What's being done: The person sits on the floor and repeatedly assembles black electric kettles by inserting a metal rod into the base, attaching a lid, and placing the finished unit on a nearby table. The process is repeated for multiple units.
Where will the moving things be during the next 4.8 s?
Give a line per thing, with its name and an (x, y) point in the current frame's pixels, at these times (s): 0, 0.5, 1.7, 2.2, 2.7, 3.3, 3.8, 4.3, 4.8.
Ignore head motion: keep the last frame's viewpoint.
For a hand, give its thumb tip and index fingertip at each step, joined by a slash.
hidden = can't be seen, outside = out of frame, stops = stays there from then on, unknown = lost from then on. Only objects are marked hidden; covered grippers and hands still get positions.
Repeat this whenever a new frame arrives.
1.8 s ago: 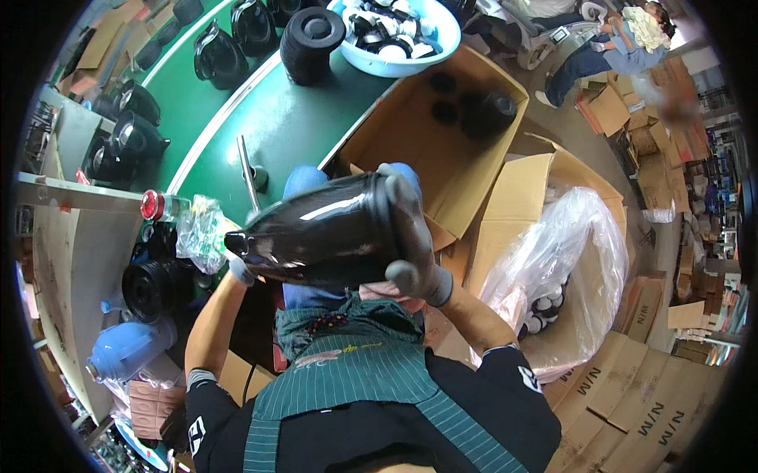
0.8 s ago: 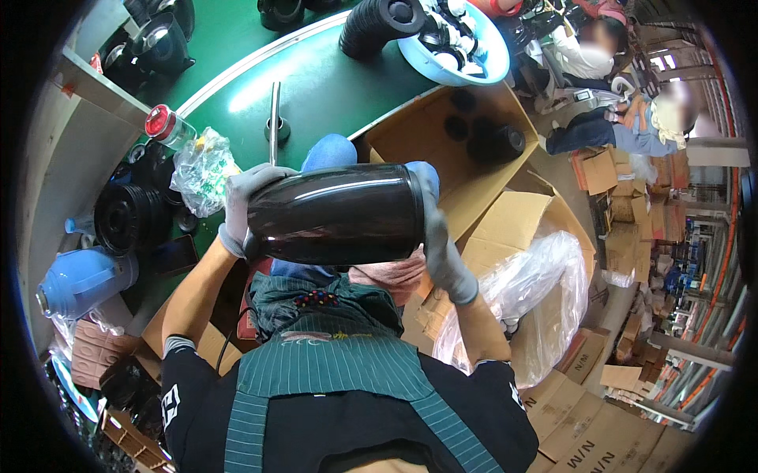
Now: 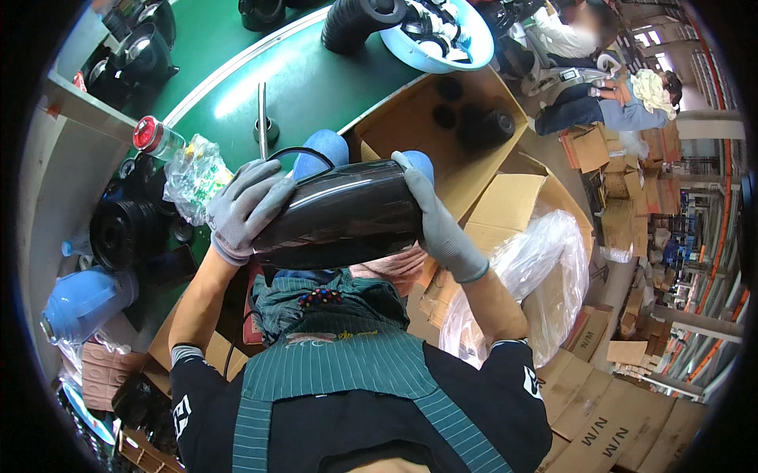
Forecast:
black kettle body: (335, 215) (321, 231) (384, 240) (386, 211) (385, 226) (362, 229) (361, 224) (352, 220) (363, 206)
round black base cap: (415, 201) (420, 231) hidden (464, 216) (434, 218) (412, 237) (414, 228) (405, 224) (430, 213)
left hand: (288, 211)/(290, 178) (284, 223)/(293, 196) (320, 277)/(387, 223) (331, 202)/(341, 188) (327, 208)/(377, 209) (300, 185)/(334, 181) (303, 180)/(336, 179) (287, 180)/(317, 176) (324, 225)/(320, 198)
right hand: (409, 174)/(393, 153) (414, 298)/(396, 206) (405, 223)/(386, 201) (477, 207)/(459, 175) (428, 242)/(444, 165) (414, 305)/(438, 175) (414, 300)/(435, 188) (398, 290)/(421, 189) (433, 195)/(411, 189)

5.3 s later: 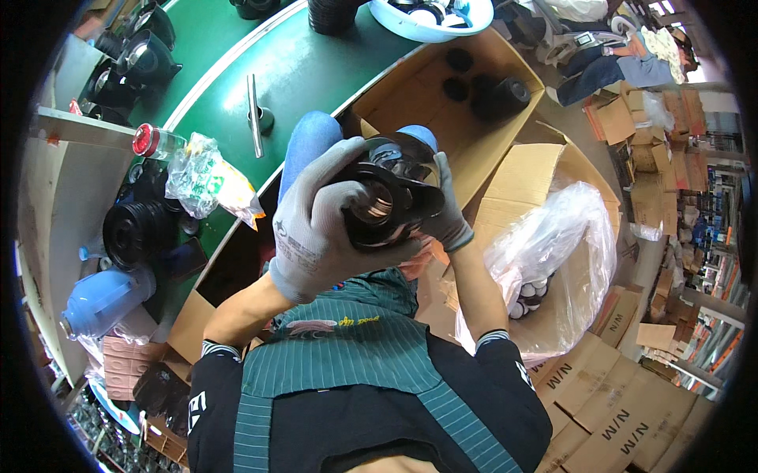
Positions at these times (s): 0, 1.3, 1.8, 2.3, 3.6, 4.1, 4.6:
black kettle body: (391, 189) (342, 249) stops
metal T-handle wrench: (256, 117) (353, 169) (355, 181) (341, 209) hidden (310, 203) (313, 215)
round black base cap: hidden (353, 203) (361, 211) (334, 233) hidden (340, 235) (335, 244)
left hand: (405, 244)/(363, 185) (332, 194)/(350, 153) (354, 188)/(341, 139) (357, 129)/(370, 163) (353, 227)/(318, 230) (332, 232)/(294, 237) (329, 242)/(289, 233)
right hand: (441, 156)/(397, 148) (424, 134)/(370, 133) (379, 143)/(359, 131) (378, 284)/(387, 279) (363, 116)/(290, 118) (395, 138)/(360, 130) (346, 140)/(341, 157)

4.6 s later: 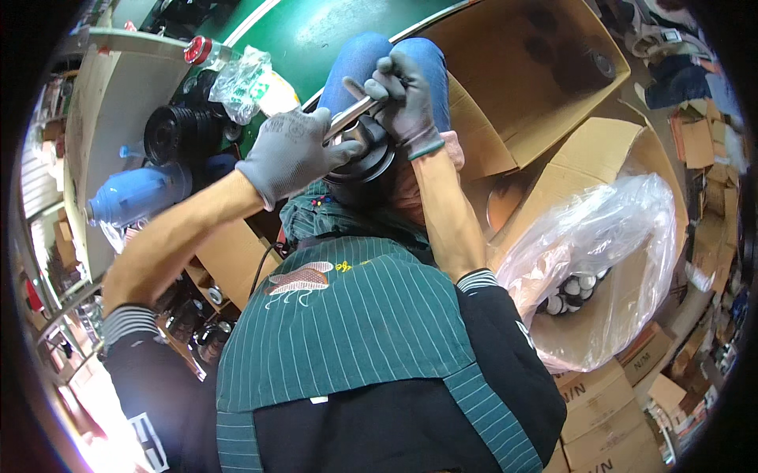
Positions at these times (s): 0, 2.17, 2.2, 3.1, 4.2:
black kettle body: (362, 177) (315, 3) outside outside outside
metal T-handle wrench: (347, 123) hidden hidden (308, 36) (308, 36)
black kettle body: outside outside outside outside (323, 32)
round black base cap: (361, 154) outside outside hidden hidden
left hand: (355, 150)/(316, 136) (301, 50)/(278, 26) (295, 37)/(270, 17) outside (296, 52)/(301, 34)
right hand: (395, 53)/(385, 66) outside/(383, 7) outside/(379, 4) (376, 22)/(365, 26) (375, 41)/(382, 33)

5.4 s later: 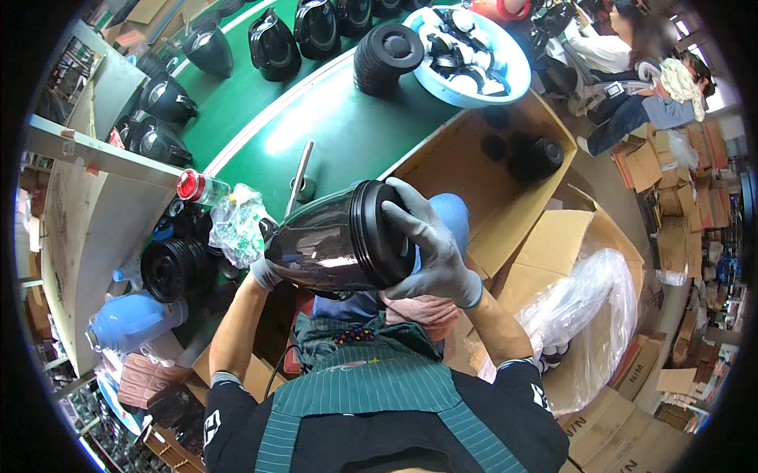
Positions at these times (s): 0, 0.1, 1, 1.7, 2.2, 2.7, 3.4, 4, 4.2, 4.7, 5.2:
metal T-handle wrench: (300, 183) (300, 183) (300, 183) (300, 183) (300, 183) (300, 183) (377, 273) (372, 277) (373, 291) (388, 289) (391, 313)
black kettle body: (322, 244) (329, 249) (355, 270) (352, 278) (354, 271) (411, 274) (376, 318) stops
round black base cap: (384, 234) (397, 242) (428, 254) (432, 284) (434, 279) (450, 236) (380, 293) (386, 295) (377, 302) (372, 300) (355, 300)
left hand: (300, 238)/(304, 220) (302, 242)/(305, 223) (301, 262)/(305, 235) (305, 254)/(311, 237) (308, 261)/(310, 242) (360, 312)/(364, 275) (361, 281)/(377, 245) (402, 306)/(374, 245) (331, 249)/(326, 213) (436, 218)/(440, 243) (428, 204)/(437, 186)
right hand: (386, 300)/(383, 205) (391, 306)/(398, 205) (428, 222)/(394, 225) (421, 323)/(430, 233) (440, 311)/(438, 226) (449, 235)/(435, 207) (460, 237)/(417, 210) (375, 209)/(350, 211) (412, 265)/(392, 268) (371, 380)/(398, 366) (424, 221)/(346, 249)

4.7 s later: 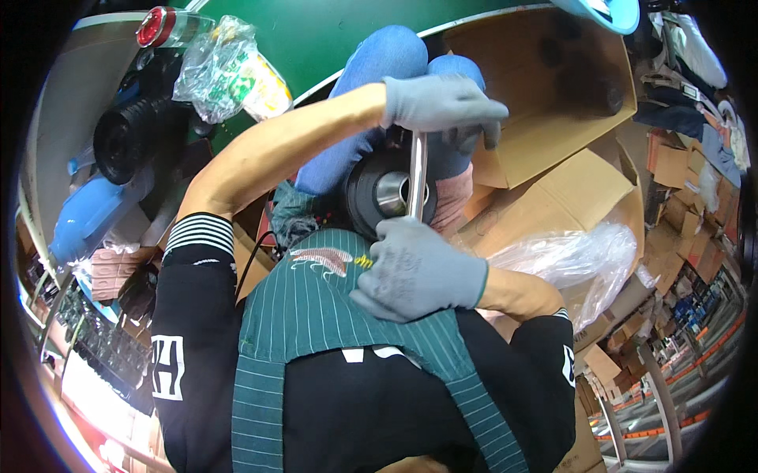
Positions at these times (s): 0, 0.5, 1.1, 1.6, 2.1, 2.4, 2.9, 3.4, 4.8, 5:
metal T-handle wrench: (412, 183) (403, 214) (387, 182) (374, 156) (381, 174) (384, 186) (409, 176) (350, 14) outside outside
round black base cap: (388, 194) (372, 203) (388, 207) (397, 209) (396, 225) (390, 224) (389, 202) (387, 189) hidden hidden
left hand: (504, 112)/(489, 141) (504, 92)/(519, 74) (383, 174)/(368, 175) (387, 199)/(334, 200) (372, 188)/(323, 176) (345, 186)/(321, 163) (372, 167)/(389, 124) (333, 39)/(317, 54) unknown
right hand: (362, 297)/(397, 283) (512, 121)/(377, 120) (455, 58)/(370, 32) (405, 42)/(361, 44) (456, 88)/(454, 128) (481, 148)/(467, 186) (458, 256)/(450, 265) (374, 238)/(418, 172) (425, 44)/(390, 28) (422, 51)/(386, 34)

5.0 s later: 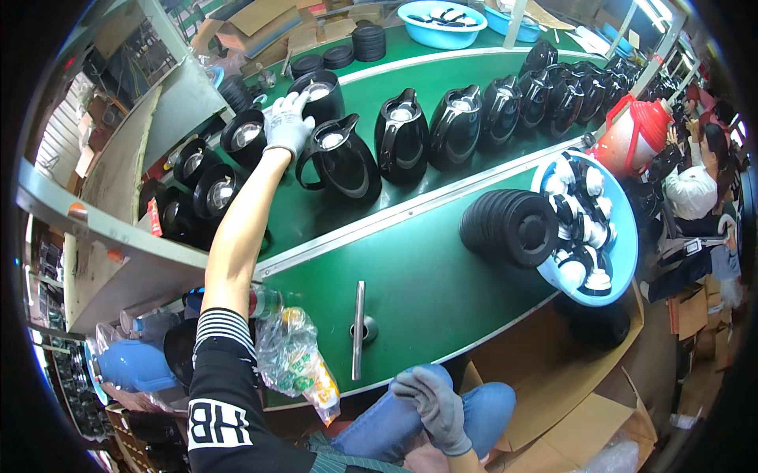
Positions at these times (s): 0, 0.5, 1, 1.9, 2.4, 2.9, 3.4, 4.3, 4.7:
black kettle body: (317, 97) (281, 57) (357, 439) (350, 370) (364, 403) (390, 438) outside (391, 470) outside
round black base cap: (531, 229) (531, 229) (531, 229) (527, 224) (425, 426) outside (475, 470) outside outside
left hand: (310, 117)/(306, 97) (269, 94)/(275, 71) (311, 434)/(337, 438) (338, 381)/(344, 362) (353, 392)/(364, 369) (336, 387)/(352, 372) (345, 435)/(349, 416) (349, 416)/(361, 400) (354, 439)/(366, 418)
right hand: (439, 393)/(416, 370) (437, 382)/(416, 359) (386, 448)/(391, 439) (488, 249)/(554, 193) (394, 459)/(415, 400) outside/(484, 425) outside/(483, 415) outside/(486, 459) outside/(475, 465)

